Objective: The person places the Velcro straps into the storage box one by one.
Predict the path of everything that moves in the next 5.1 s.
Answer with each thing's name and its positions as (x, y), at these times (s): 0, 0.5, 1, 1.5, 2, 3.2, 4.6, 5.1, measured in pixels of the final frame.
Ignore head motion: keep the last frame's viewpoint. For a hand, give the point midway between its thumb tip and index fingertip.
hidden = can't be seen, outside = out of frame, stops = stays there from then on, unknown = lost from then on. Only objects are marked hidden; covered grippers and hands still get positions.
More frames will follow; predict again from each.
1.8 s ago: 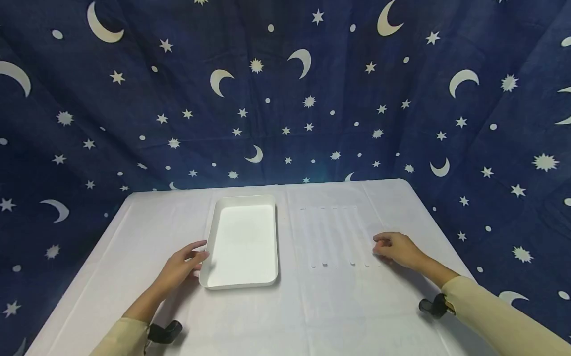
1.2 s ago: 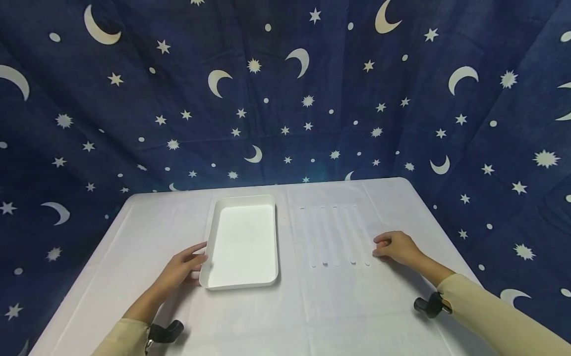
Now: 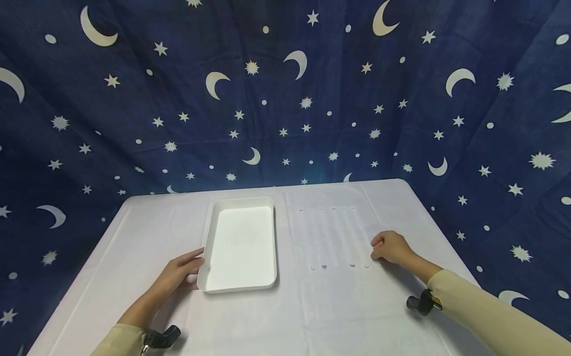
white Velcro strap: (365, 235) (365, 235) (365, 235) (366, 235) (366, 236) (365, 235) (364, 227) (364, 222)
right hand: (377, 254) (377, 253) (377, 254) (376, 253) (376, 252) (375, 250) (372, 238) (374, 234)

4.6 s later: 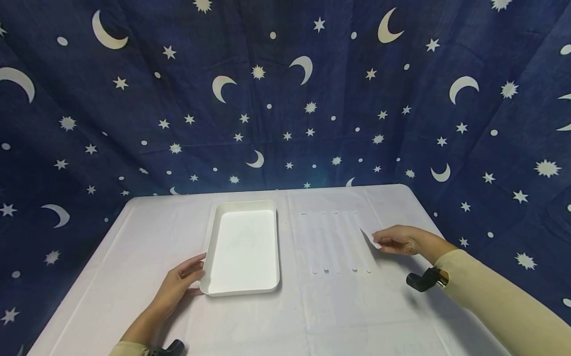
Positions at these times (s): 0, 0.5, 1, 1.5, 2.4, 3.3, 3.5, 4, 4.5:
white Velcro strap: (367, 231) (368, 227) (367, 222) (360, 219) (336, 222) (313, 222) (307, 222) (292, 220) (278, 226)
right hand: (375, 242) (377, 238) (378, 235) (369, 233) (343, 235) (318, 233) (312, 233) (297, 233) (281, 239)

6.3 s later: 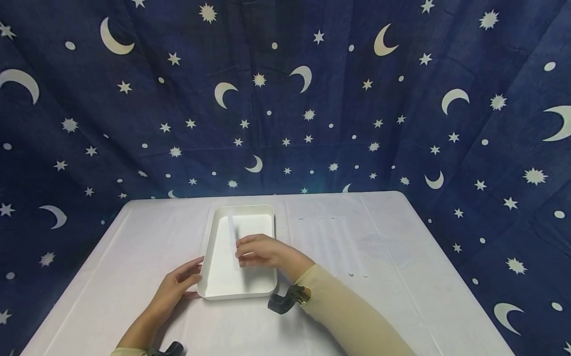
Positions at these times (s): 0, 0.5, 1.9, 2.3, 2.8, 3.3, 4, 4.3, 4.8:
white Velcro strap: (233, 241) (228, 247) (216, 258) stops
right hand: (236, 253) (229, 258) (216, 271) (217, 271) (228, 263) (287, 232) (354, 237) (365, 249) (365, 260)

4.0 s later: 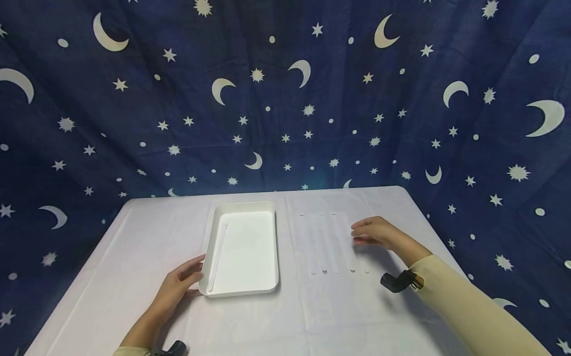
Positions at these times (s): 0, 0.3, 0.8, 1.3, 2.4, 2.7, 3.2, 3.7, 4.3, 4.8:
white Velcro strap: (355, 248) (355, 248) (355, 248) (355, 248) (355, 248) (355, 242) (355, 243) (356, 244) (352, 237) (352, 229)
right hand: (355, 234) (365, 245) (366, 256) (366, 258) (365, 259) (365, 258) (365, 258) (364, 255) (361, 247) (361, 241)

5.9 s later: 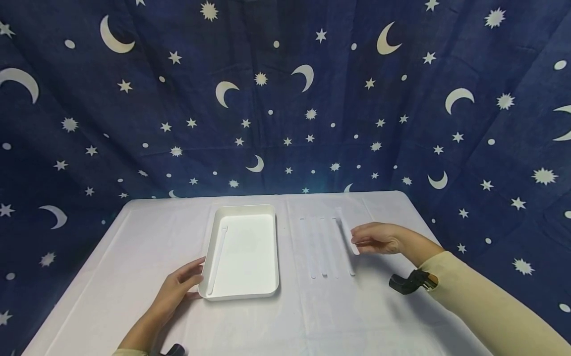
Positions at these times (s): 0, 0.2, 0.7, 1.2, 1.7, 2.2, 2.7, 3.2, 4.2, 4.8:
white Velcro strap: (347, 230) (343, 231) (332, 231) (319, 232) (304, 234) (290, 237) (272, 240) (254, 244) (238, 251) (232, 258)
right hand: (354, 240) (350, 240) (337, 242) (323, 244) (308, 247) (294, 249) (275, 252) (256, 259) (238, 262) (233, 267)

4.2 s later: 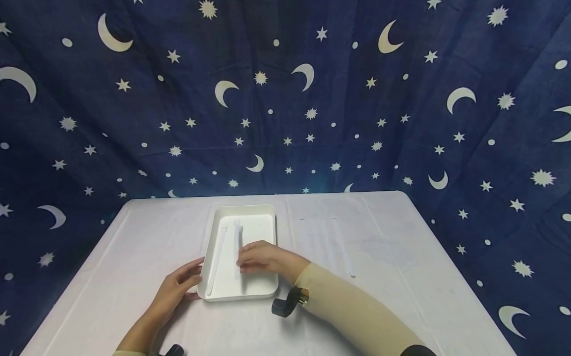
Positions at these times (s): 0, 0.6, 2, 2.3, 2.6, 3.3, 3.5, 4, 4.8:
white Velcro strap: (237, 251) (232, 258) (228, 259) stops
right hand: (238, 262) (233, 267) (234, 272) (251, 257) (283, 242) (350, 249) (353, 257) (353, 265) (355, 266)

